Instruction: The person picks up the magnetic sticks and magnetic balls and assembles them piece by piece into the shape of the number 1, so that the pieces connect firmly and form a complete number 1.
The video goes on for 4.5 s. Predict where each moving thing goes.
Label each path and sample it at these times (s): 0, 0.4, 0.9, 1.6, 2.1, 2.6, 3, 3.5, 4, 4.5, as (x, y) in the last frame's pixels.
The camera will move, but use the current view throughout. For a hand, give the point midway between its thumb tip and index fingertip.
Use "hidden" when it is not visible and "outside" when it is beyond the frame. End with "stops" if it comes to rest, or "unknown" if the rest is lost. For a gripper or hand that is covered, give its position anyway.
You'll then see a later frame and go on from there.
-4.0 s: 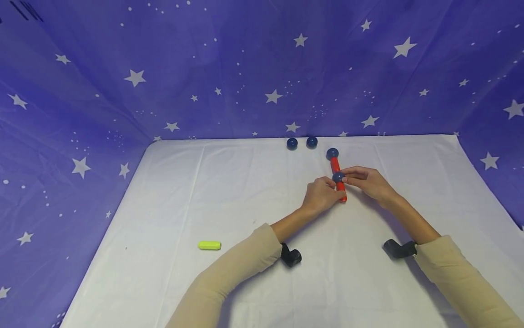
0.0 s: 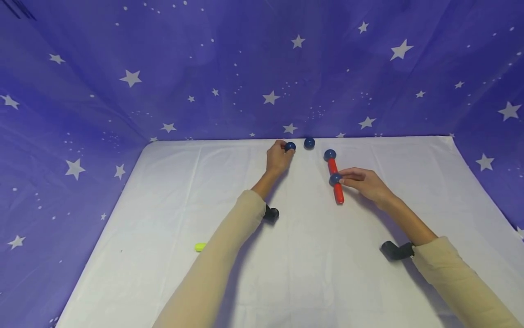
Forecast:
blue magnetic ball: (290, 148) (293, 153) (299, 160) (315, 174) (324, 187) (331, 197) (335, 202) (338, 207) stops
left hand: (289, 146) (291, 151) (297, 159) (314, 174) (323, 187) (331, 199) (336, 205) (339, 209) stops

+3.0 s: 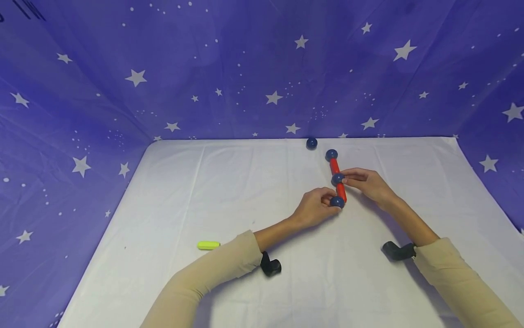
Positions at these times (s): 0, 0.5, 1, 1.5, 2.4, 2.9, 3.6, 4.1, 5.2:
left hand: (338, 204) (341, 209) (342, 211) (343, 211) (342, 210) (342, 209) (343, 208) (343, 208) (261, 204)

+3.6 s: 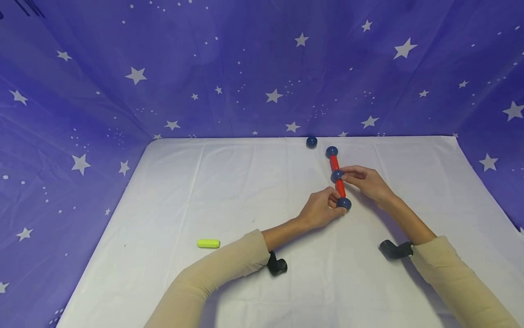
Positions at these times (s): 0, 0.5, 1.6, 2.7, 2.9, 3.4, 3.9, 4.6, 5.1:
yellow-green magnetic stick: (209, 243) (209, 243) (209, 243) (208, 243) (208, 244) (214, 239) (229, 223) (250, 217) (274, 218)
left hand: (342, 206) (343, 206) (260, 202) (208, 244) (208, 246) (213, 242) (227, 227) (249, 218) (272, 217)

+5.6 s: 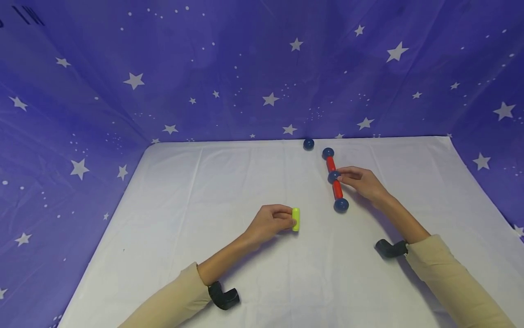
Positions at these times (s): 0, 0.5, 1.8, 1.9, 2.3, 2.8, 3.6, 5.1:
yellow-green magnetic stick: (296, 220) (318, 223) (344, 224) stops
left hand: (294, 220) (317, 223) (345, 225) stops

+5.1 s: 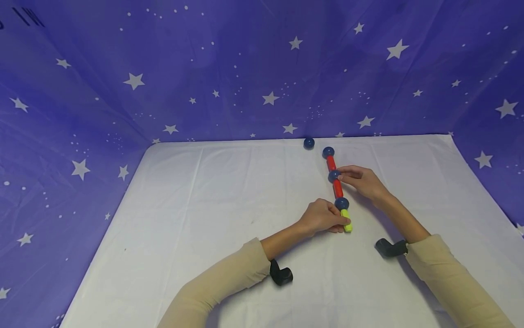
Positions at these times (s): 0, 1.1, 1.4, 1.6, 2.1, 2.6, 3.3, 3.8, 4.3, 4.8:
left hand: (346, 223) (316, 179) (312, 162) (310, 155) (306, 144) stops

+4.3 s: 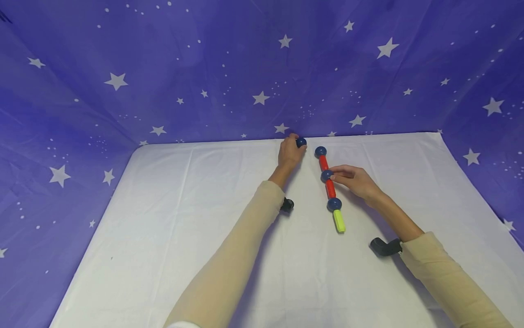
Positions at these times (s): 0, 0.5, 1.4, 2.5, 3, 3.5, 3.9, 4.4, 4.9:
blue magnetic ball: (300, 142) (300, 145) (307, 165) (316, 190) (318, 199) (325, 212) (330, 225) (333, 235) (336, 238)
left hand: (301, 140) (301, 144) (307, 164) (317, 191) (319, 200) (325, 214) (330, 228) (334, 238) (337, 241)

